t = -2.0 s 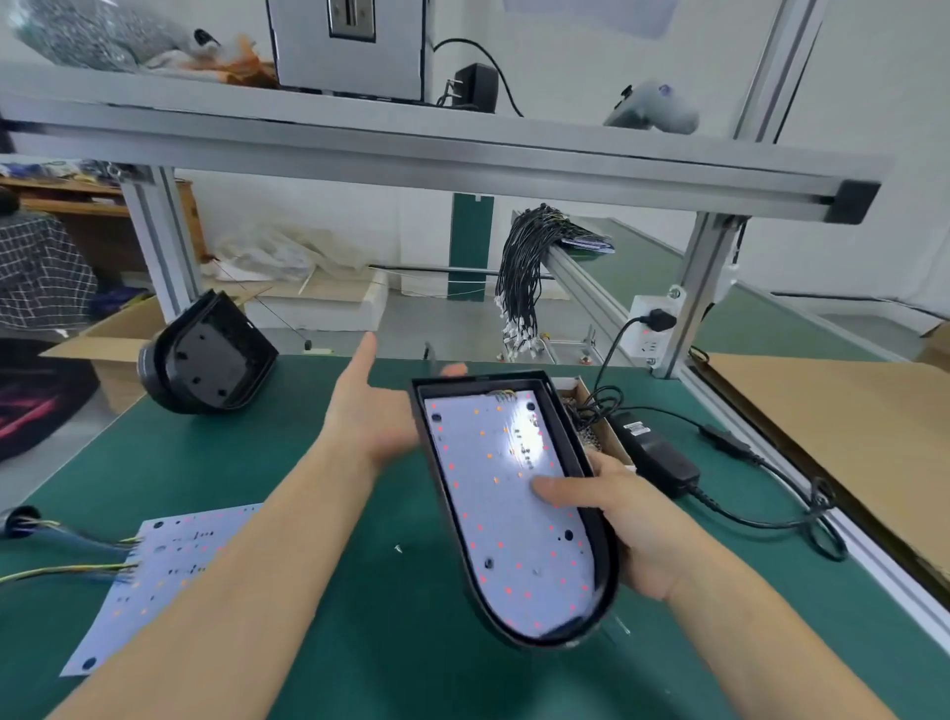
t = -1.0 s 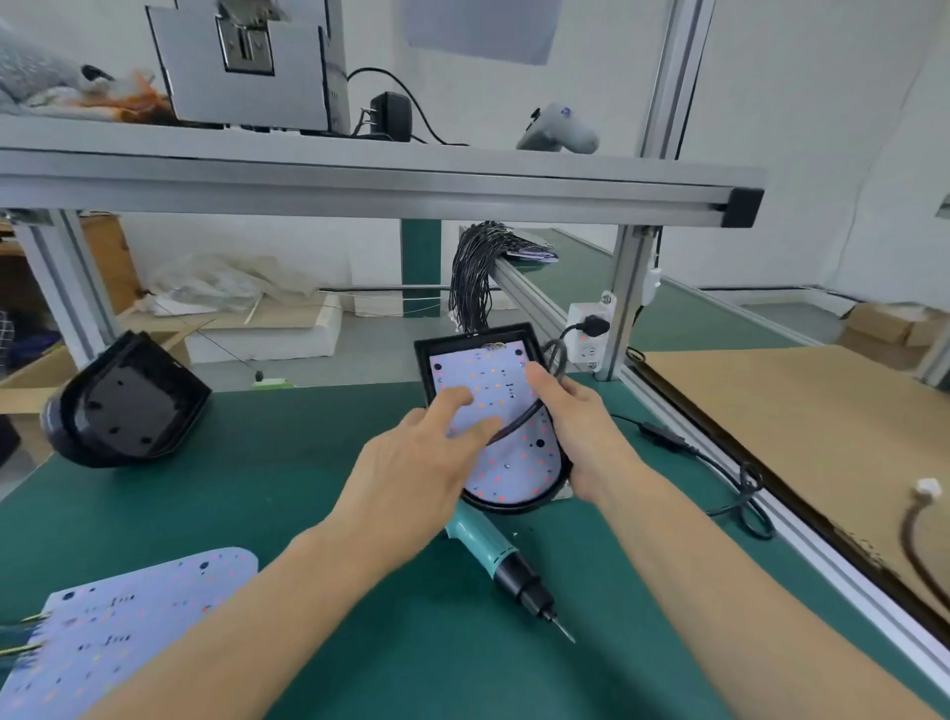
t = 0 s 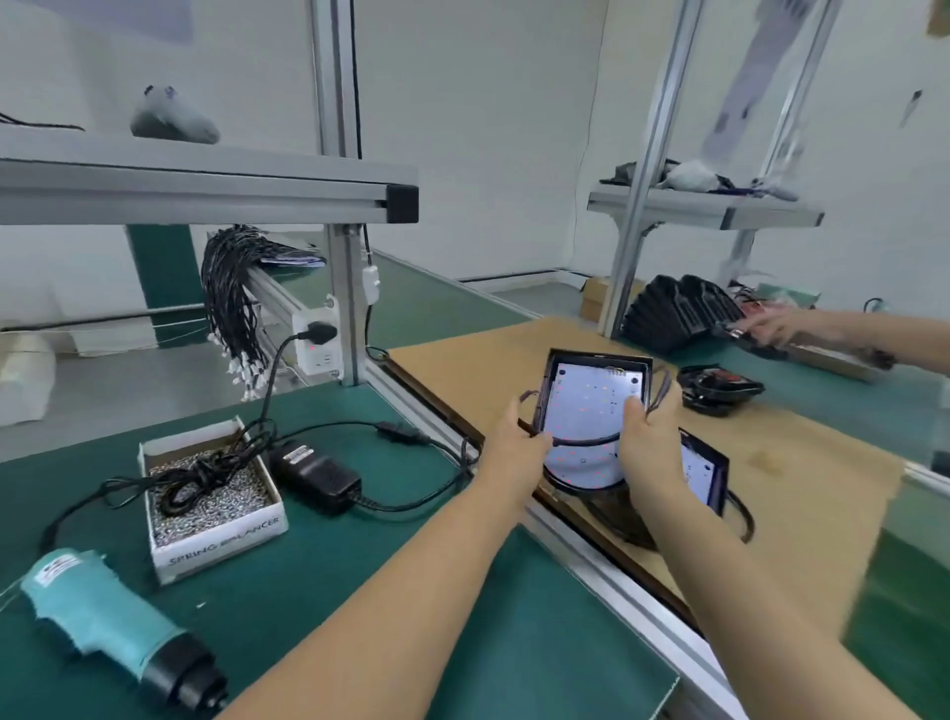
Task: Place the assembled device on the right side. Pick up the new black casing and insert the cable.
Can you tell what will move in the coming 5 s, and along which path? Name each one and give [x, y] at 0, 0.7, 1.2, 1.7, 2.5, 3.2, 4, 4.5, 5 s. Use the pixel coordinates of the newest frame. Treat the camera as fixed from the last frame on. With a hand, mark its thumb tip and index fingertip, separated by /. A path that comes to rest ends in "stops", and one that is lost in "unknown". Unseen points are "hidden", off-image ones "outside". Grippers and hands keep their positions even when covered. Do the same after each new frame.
white LED panel with cable: outside outside outside outside outside outside outside hidden [74, 664]
left hand: [543, 442]/[543, 397] [558, 503]/[567, 463] [475, 483]/[474, 436] [176, 530]/[170, 469] outside outside unknown
right hand: [636, 394]/[676, 375] [599, 437]/[617, 420] [523, 414]/[535, 400] [253, 467]/[267, 423] outside outside outside unknown

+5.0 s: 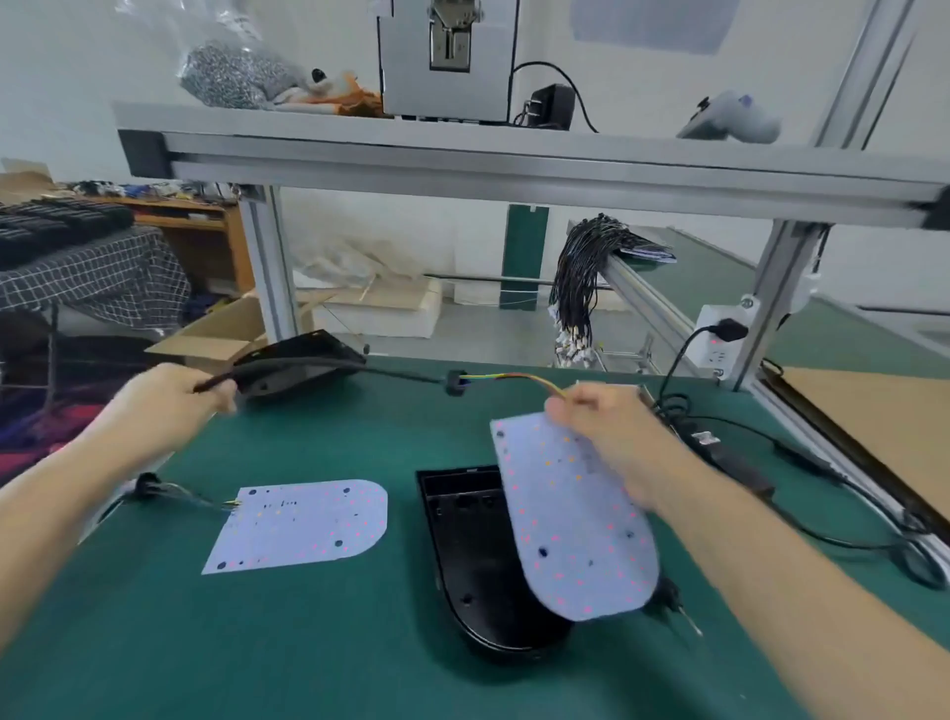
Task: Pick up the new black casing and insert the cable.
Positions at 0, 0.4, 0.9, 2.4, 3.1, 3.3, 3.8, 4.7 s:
black plastic casing: [482, 561] [482, 561] [482, 561] [460, 496] [455, 451] [452, 440] [434, 408] [453, 369]
white LED panel with cable: [573, 515] [550, 549] [557, 560] [586, 538] [593, 546] [586, 543] [587, 547] [576, 589]
left hand: [234, 388]/[231, 422] [338, 325]/[339, 329] [473, 466]/[435, 443] [421, 448]/[375, 454] [434, 401]/[433, 392] [429, 381]/[426, 377] [398, 362]/[392, 357] [410, 321]/[399, 321]
right hand: [543, 404]/[550, 417] [520, 447]/[537, 454] [525, 477]/[569, 471] [538, 358]/[519, 373] [529, 394]/[535, 415] [497, 401]/[503, 424] [490, 438]/[499, 444] [514, 414]/[533, 369]

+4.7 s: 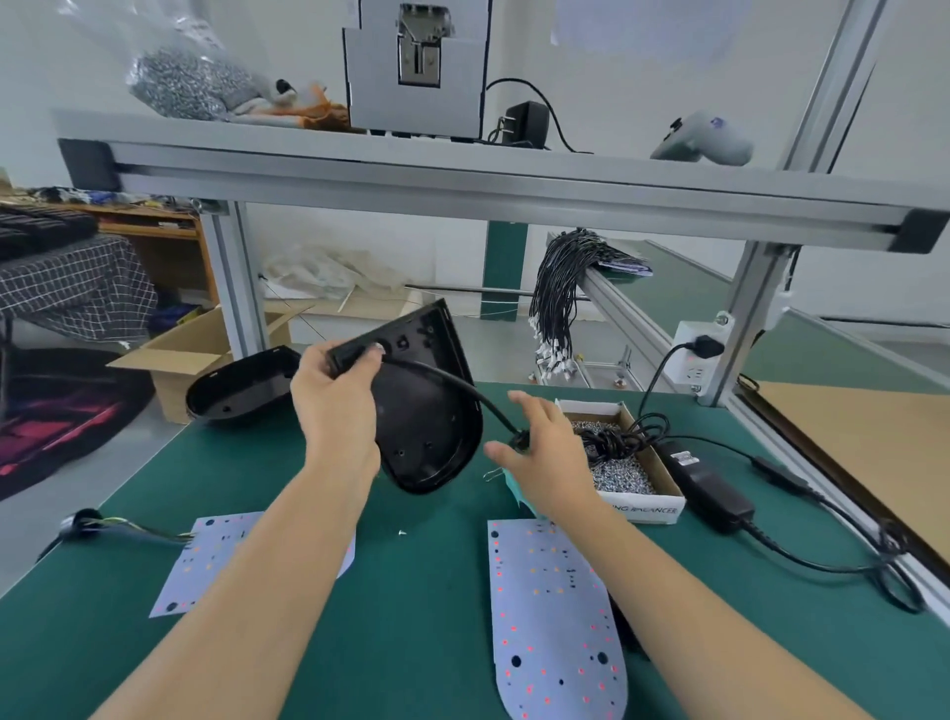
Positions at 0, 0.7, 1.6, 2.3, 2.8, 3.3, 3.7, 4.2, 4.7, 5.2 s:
black plastic casing: [419, 401] [454, 431] [410, 505] [428, 549] [446, 546] [469, 535] [473, 521] [460, 500] [464, 505] [436, 470]
white LED panel with cable: [555, 621] [549, 603] [535, 651] [557, 507] [650, 565] [638, 564] [625, 561] [608, 551] [600, 542] [570, 516]
left hand: [378, 344]/[366, 345] [435, 370]/[429, 362] [355, 460]/[340, 454] [395, 486]/[385, 459] [410, 481]/[404, 459] [448, 492]/[460, 458] [467, 501]/[477, 433] [440, 493]/[451, 435] [457, 495]/[470, 414] [413, 425]/[417, 399]
right hand: [489, 439]/[509, 391] [462, 385]/[446, 373] [461, 525]/[464, 490] [507, 415]/[489, 411] [474, 482]/[476, 447] [465, 449]/[462, 438] [466, 426]/[471, 428] [461, 440]/[457, 432] [459, 419]/[455, 424] [563, 357]/[542, 370]

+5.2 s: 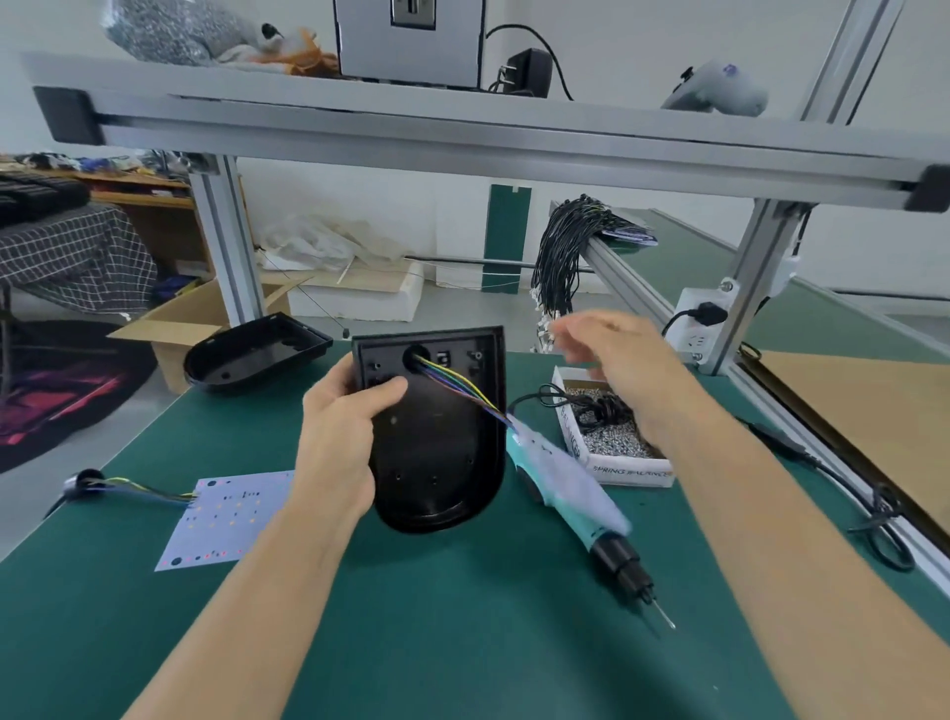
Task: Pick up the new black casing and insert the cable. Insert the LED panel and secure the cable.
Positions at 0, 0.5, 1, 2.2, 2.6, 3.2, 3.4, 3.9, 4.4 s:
black plastic casing: [433, 430] [456, 461] [461, 448] [464, 457] [457, 463] [463, 454] [463, 454] [468, 469] [478, 487]
white LED panel with cable: [566, 475] [581, 559] [466, 577] [475, 479] [464, 471] [470, 477] [472, 461] [474, 473] [481, 488]
left hand: [410, 386]/[413, 359] [445, 416]/[460, 372] [432, 406]/[441, 397] [443, 416]/[442, 404] [447, 423]/[438, 393] [444, 405]/[452, 400] [446, 395]/[451, 389] [434, 381]/[447, 396] [465, 414]/[460, 410]
right hand: [562, 318]/[541, 331] [469, 354]/[458, 367] [488, 384]/[485, 390] [504, 487]/[549, 526] [484, 475]/[537, 499] [509, 471]/[550, 509] [514, 464]/[553, 493] [510, 477]/[544, 502] [524, 453]/[568, 447]

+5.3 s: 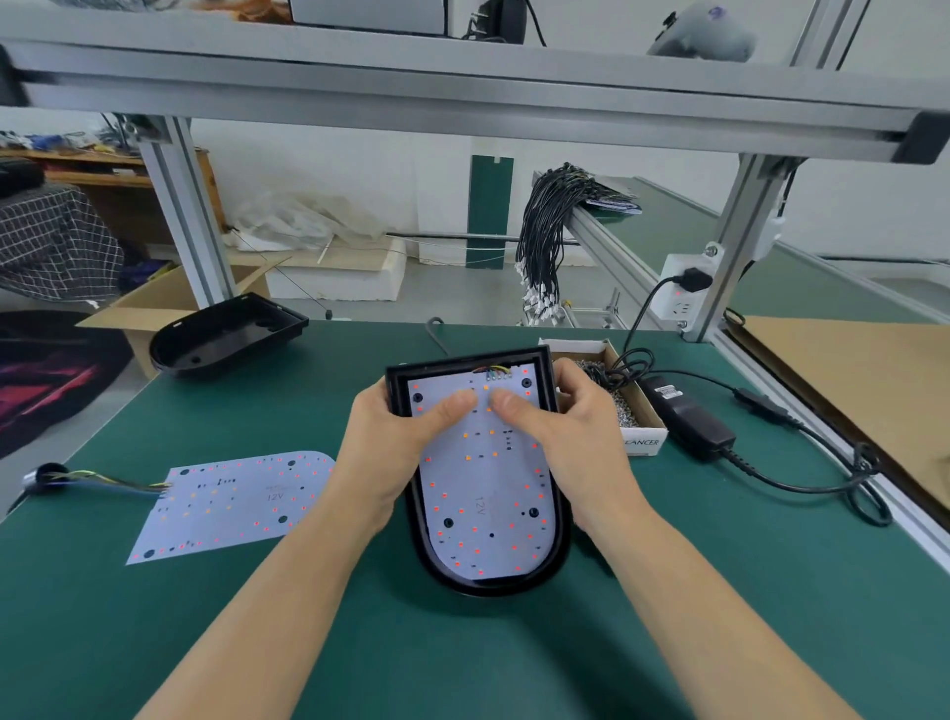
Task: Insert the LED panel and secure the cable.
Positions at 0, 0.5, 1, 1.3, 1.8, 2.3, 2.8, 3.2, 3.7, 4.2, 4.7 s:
black plastic casing: [481, 471] [490, 467] [485, 481] [452, 465] [459, 478] [448, 493] [468, 483] [461, 508] [473, 494] [491, 494] [458, 473]
white LED panel with cable: [482, 472] [487, 467] [482, 480] [451, 463] [459, 478] [448, 492] [466, 492] [469, 517] [481, 500] [492, 508] [463, 477]
left hand: [470, 391]/[460, 377] [468, 393]/[464, 380] [464, 399]/[467, 385] [444, 395]/[434, 370] [476, 443]/[478, 386] [471, 410]/[472, 394] [479, 456]/[481, 421] [460, 468]/[486, 427] [473, 432]/[498, 406] [487, 458]/[510, 422] [459, 434]/[467, 386]
right hand: [488, 395]/[521, 397] [504, 397]/[500, 387] [504, 399]/[504, 396] [504, 413]/[478, 390] [469, 350]/[467, 369] [477, 357]/[467, 372] [468, 332]/[432, 397] [475, 337]/[467, 354] [473, 319]/[462, 341] [504, 316]/[497, 334] [507, 328]/[496, 346]

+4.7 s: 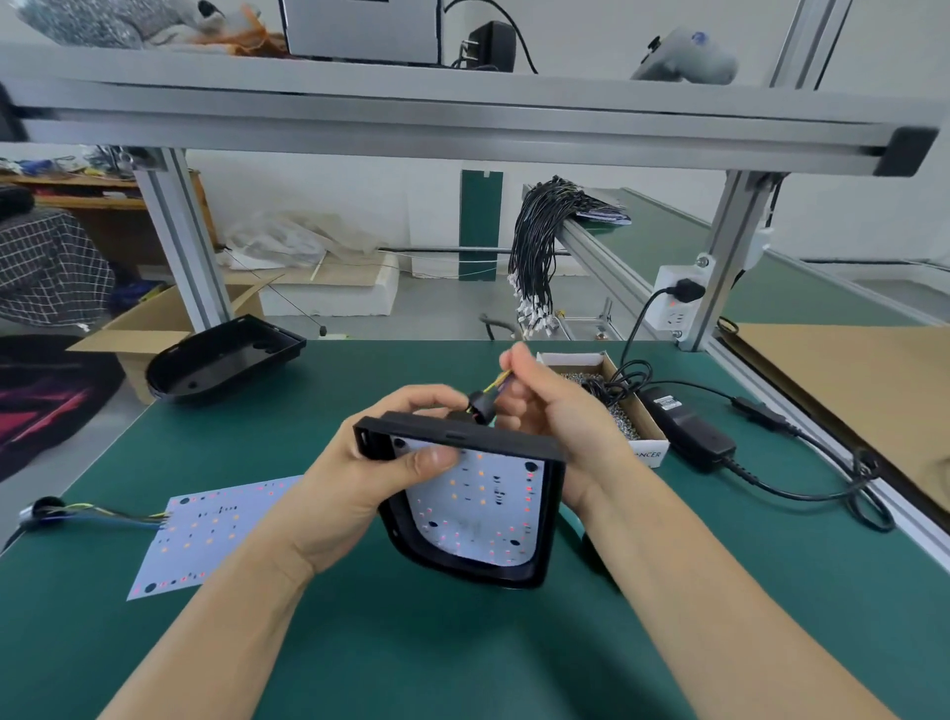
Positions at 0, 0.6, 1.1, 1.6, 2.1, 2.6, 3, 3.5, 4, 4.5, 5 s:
black plastic casing: [466, 497] [487, 514] [478, 519] [487, 532] [489, 532] [490, 533] [485, 529] [481, 529] [459, 517] [455, 520] [459, 506]
white LED panel with cable: [471, 500] [492, 524] [479, 522] [489, 544] [490, 544] [491, 543] [486, 539] [485, 537] [463, 518] [456, 527] [462, 506]
left hand: [467, 459]/[472, 408] [488, 487]/[516, 403] [480, 477]/[495, 405] [492, 490]/[466, 460] [493, 498]/[467, 463] [492, 502]/[466, 468] [480, 491]/[460, 463] [473, 490]/[474, 421] [458, 470]/[466, 420] [461, 473]/[459, 426] [461, 448]/[454, 406]
right hand: [508, 347]/[498, 366] [500, 349]/[489, 372] [520, 344]/[496, 366] [492, 420]/[471, 425] [506, 429]/[479, 433] [512, 432]/[478, 433] [507, 435]/[473, 433] [493, 455]/[466, 449] [491, 528]/[492, 390] [465, 492]/[446, 433] [471, 470]/[466, 389]

